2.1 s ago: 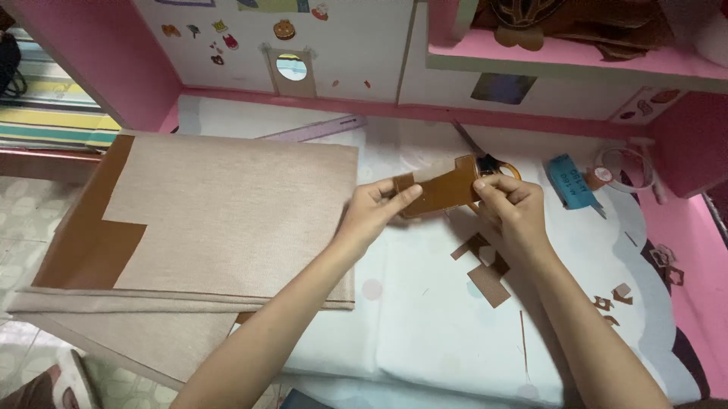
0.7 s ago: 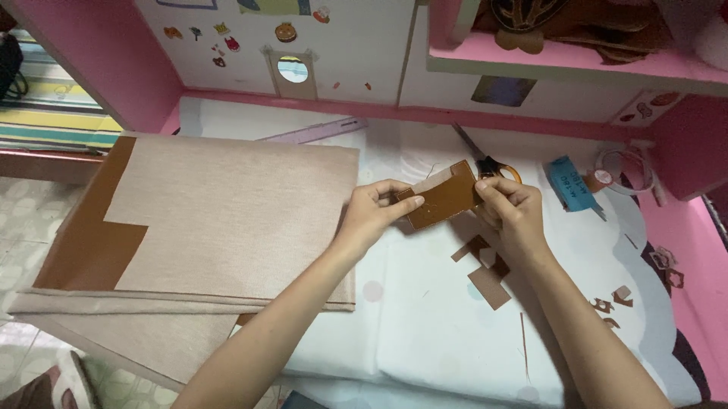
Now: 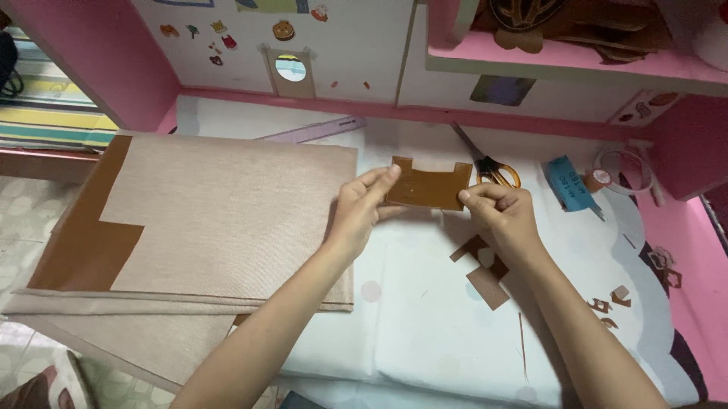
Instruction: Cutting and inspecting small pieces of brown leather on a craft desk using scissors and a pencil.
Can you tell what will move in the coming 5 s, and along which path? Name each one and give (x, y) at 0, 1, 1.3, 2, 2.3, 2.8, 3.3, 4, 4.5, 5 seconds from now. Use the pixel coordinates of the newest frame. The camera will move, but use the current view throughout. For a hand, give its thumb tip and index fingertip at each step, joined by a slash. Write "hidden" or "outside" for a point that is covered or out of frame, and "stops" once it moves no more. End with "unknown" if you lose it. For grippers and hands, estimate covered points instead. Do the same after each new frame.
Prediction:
brown leather card holder piece: (429, 186) (368, 152) (379, 159) (365, 169) stops
sewing needle: hidden (437, 215) (438, 212) (439, 204) (437, 200) hidden hidden hidden hidden hidden
left hand: (397, 169)/(401, 168) (353, 167)/(359, 161) (363, 170)/(354, 158) (439, 213)/(440, 203) (427, 195)/(429, 197) (411, 198)/(413, 199) (403, 204)/(403, 209) (407, 213)/(411, 186) (422, 201)/(430, 201) (420, 219)/(427, 224)
right hand: (462, 196)/(457, 198) (446, 227)/(452, 223) (442, 221)/(450, 218) (434, 211)/(438, 211) (442, 203)/(441, 204) (537, 155)/(536, 154) (573, 152)/(576, 154) (555, 153)/(555, 152) (426, 223)/(422, 218) (425, 225)/(427, 229)

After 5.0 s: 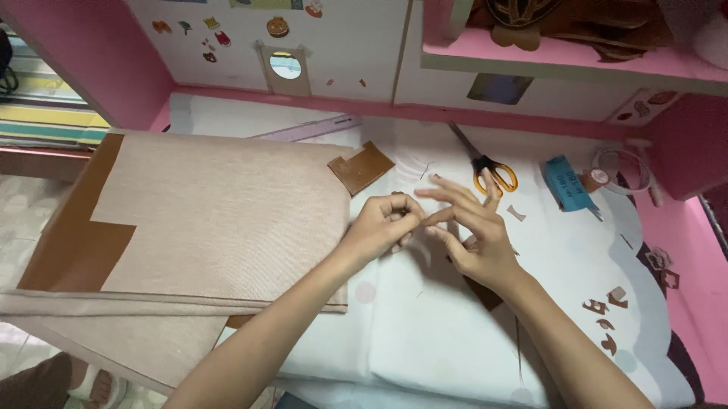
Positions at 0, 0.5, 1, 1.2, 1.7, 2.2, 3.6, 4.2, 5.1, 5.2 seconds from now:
left hand: (418, 219)/(424, 224) (421, 219)/(424, 210) (429, 220)/(433, 209) (428, 218)/(433, 208) (426, 215)/(430, 207) (425, 207)/(431, 201) (428, 213)/(431, 209) (430, 214)/(436, 201) (420, 199)/(422, 195) (418, 199)/(420, 194)
right hand: (423, 226)/(425, 230) (432, 214)/(428, 210) (438, 210)/(436, 199) (439, 209)/(443, 193) (439, 207)/(434, 208) (441, 208)/(433, 216) (434, 214)/(429, 218) (445, 210)/(438, 210) stops

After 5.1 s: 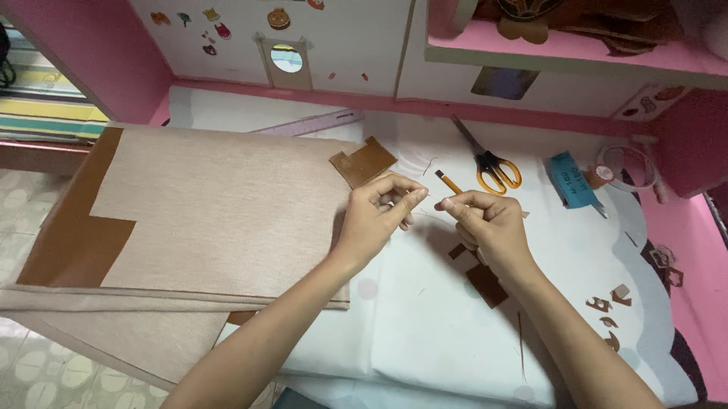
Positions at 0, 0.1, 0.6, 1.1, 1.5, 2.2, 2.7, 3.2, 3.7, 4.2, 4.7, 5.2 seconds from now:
orange-handled scissors: (485, 158) (485, 158) (485, 158) (485, 158) (485, 158) (485, 158) (485, 158) (485, 158) (494, 165) (467, 188) (440, 216) (435, 216)
sewing needle: (438, 204) (438, 205) (437, 204) (450, 193) (431, 206) hidden hidden hidden hidden hidden hidden hidden
length of thin thread: (423, 207) (422, 206) (419, 199) (421, 212) (415, 224) (396, 268) (397, 267) (406, 247) (406, 247) (399, 249) (391, 251) (389, 251)
left hand: (422, 194)/(424, 191) (420, 194)/(423, 190) (413, 192)/(416, 191) (416, 192)/(424, 193) (430, 195)/(434, 192) (439, 214)/(433, 234) (436, 211)/(437, 228) (414, 195)/(424, 202) (410, 184)/(416, 193) (389, 168)/(397, 165) (385, 165)/(392, 163) (383, 161)/(388, 157)
right hand: (445, 203)/(441, 209) (445, 203)/(441, 209) (445, 204)/(441, 209) (458, 192)/(451, 197) (434, 212)/(431, 214) (440, 222)/(432, 210) (440, 212)/(438, 208) (496, 164)/(498, 165) (497, 188)/(509, 184) (459, 201)/(460, 222) (427, 236)/(444, 250) (425, 240)/(443, 254)

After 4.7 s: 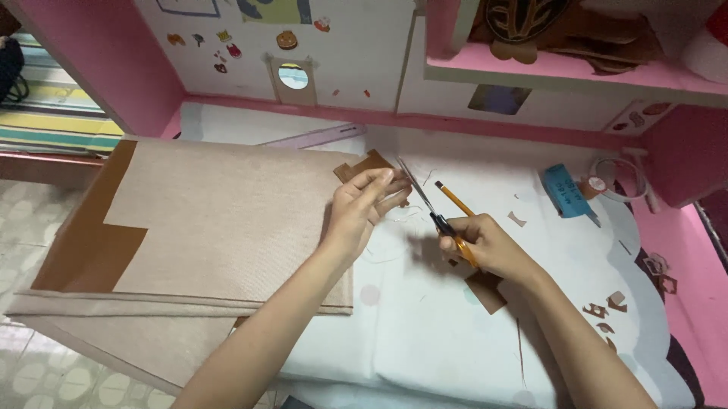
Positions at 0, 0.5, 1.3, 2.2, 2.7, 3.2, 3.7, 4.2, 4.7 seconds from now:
orange-handled scissors: (440, 223) (436, 223) (435, 224) (432, 223) (431, 223) (431, 223) (481, 178) (485, 177) (475, 187)
left hand: (388, 175)/(394, 173) (386, 171)/(390, 167) (386, 171)/(387, 170) (385, 170)/(386, 171) (385, 171)/(386, 171) (383, 172)/(386, 171) (381, 173)/(383, 174) (392, 184)/(396, 185) (402, 188)/(401, 189)
right hand: (429, 243)/(445, 256) (426, 247)/(444, 260) (430, 246)/(450, 262) (426, 247)/(448, 263) (428, 246)/(451, 263) (426, 247)/(448, 262) (472, 201)/(472, 204) (488, 196)/(502, 188) (485, 198)/(493, 193)

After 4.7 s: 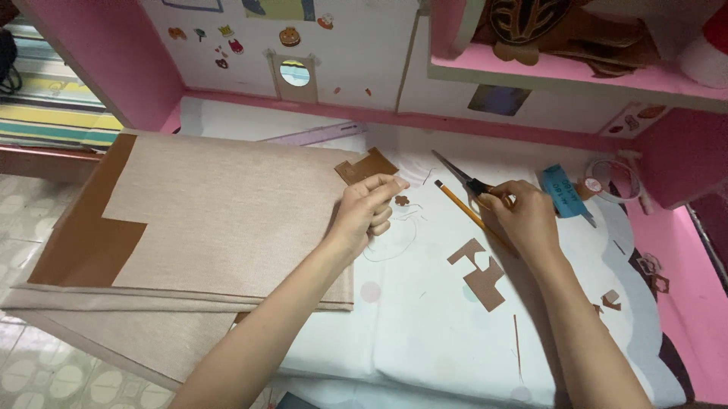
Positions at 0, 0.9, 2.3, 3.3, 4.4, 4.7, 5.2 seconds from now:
sewing needle: hidden (439, 214) (442, 222) (478, 194) (436, 213) (464, 194) hidden
length of thin thread: (399, 253) (400, 253) (401, 258) (390, 288) (397, 307) (399, 310) (462, 219)
left hand: (403, 186)/(402, 187) (431, 217)/(435, 216) (427, 229)/(431, 232) (400, 215)/(396, 213) (437, 222)/(443, 220) (433, 216)/(435, 239) (437, 225)/(423, 245)
right hand: (484, 198)/(491, 193) (440, 213)/(436, 208) (444, 216)/(449, 237) (498, 184)/(480, 184) (438, 215)/(436, 211) (471, 192)/(469, 199) (532, 172)/(534, 165)

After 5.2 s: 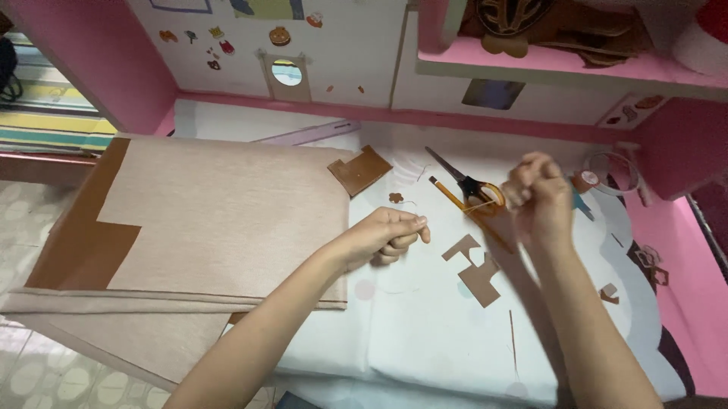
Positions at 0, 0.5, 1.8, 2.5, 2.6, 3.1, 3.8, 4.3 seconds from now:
brown leather card holder piece: (361, 172) (361, 172) (411, 239) (425, 201) (425, 201) (419, 199) (419, 185) (370, 153)
sewing needle: hidden hidden hidden (465, 191) (463, 191) (458, 192) (450, 191) hidden
left hand: (428, 220)/(414, 240) (365, 166)/(370, 188) (424, 220)/(425, 202) (419, 187)/(422, 181) (418, 186)/(419, 180) (412, 183)/(407, 176) (405, 179)/(397, 174) (361, 160)/(343, 147)
right hand: (525, 164)/(527, 158) (645, 159)/(628, 160) (433, 228)/(426, 229) (470, 188)/(470, 186) (467, 191)/(466, 185) (460, 194)/(462, 188) (455, 196)/(453, 190) (491, 185)/(490, 174)

